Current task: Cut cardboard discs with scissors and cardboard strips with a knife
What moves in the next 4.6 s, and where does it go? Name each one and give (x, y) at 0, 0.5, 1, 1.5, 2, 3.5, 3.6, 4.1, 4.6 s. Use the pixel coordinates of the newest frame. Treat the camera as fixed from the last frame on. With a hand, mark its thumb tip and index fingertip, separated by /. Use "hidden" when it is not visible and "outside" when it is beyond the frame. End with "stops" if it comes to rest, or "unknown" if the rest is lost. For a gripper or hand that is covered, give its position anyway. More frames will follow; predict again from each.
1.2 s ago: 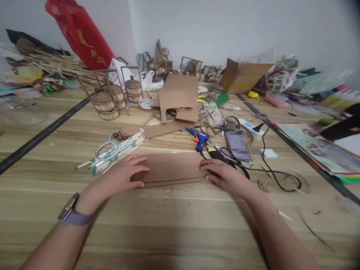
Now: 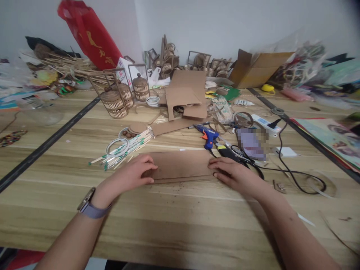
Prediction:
left hand: (152, 179)/(158, 171) (150, 178)/(157, 170) (142, 177)/(154, 169) (139, 178)/(154, 169) (140, 178)/(153, 170) (140, 179)/(155, 170) (140, 178)/(155, 169) (140, 178)/(155, 170) (148, 174)/(166, 173)

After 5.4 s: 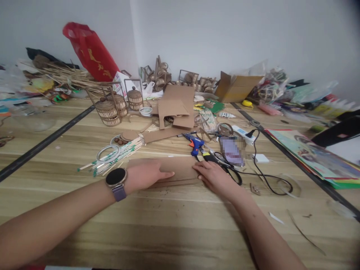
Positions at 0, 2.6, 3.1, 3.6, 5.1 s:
black and clear pen: (187, 134) hidden (159, 129) (178, 131) (196, 159)
right hand: (200, 174)/(192, 168) (170, 145)/(170, 141) (160, 134)/(156, 130) (174, 132)/(176, 132) (200, 150)/(199, 158)

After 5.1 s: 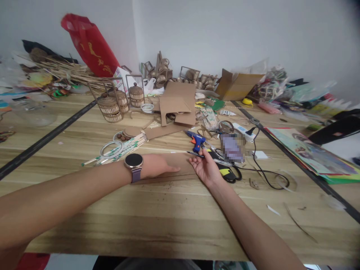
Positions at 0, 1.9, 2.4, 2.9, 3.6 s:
black and clear pen: (198, 155) (199, 170) (194, 175) (193, 175) (211, 170)
left hand: (159, 166)/(180, 169) (158, 171)/(175, 173) (158, 172)/(170, 177) (159, 173)/(171, 177) (158, 171)/(180, 173)
right hand: (202, 146)/(201, 154) (179, 175)/(181, 173) (175, 178)/(175, 179) (174, 177)/(174, 179) (192, 174)/(193, 176)

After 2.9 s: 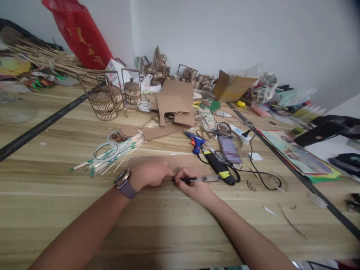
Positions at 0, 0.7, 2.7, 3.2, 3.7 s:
black and clear pen: (196, 179) (213, 173) (212, 185) (181, 187) (177, 187)
left hand: (160, 176)/(171, 180) (158, 175)/(180, 176) (158, 175)/(178, 175) (153, 174)/(171, 180) (158, 174)/(174, 181)
right hand: (176, 182)/(176, 184) (194, 177)/(195, 180) (190, 180)/(188, 178) (163, 186)/(159, 186) (160, 185)/(155, 186)

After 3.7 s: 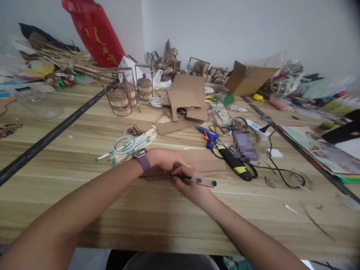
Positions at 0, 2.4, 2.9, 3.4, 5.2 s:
black and clear pen: (192, 179) (174, 181) (168, 179) (173, 175) (172, 176)
right hand: (176, 177)/(171, 178) (153, 178)/(154, 180) (150, 178)/(150, 179) (157, 176)/(157, 178) (156, 177)/(155, 179)

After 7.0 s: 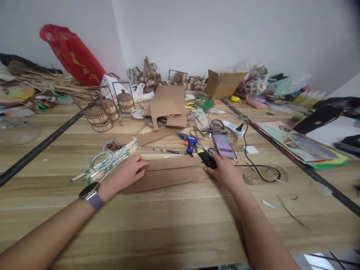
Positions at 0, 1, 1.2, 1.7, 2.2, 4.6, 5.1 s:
cardboard template strip: (164, 164) (162, 171) stops
rectangular cardboard piece: (164, 178) (164, 178) (164, 178) (165, 185) (164, 190) (159, 188) (159, 188)
black and yellow utility knife: (207, 159) (203, 163) (202, 164) (198, 169) (193, 173) stops
left hand: (143, 168)/(149, 167) (153, 177)/(153, 166) (153, 177)/(152, 163) (155, 180)/(155, 168) (151, 175)/(155, 171) stops

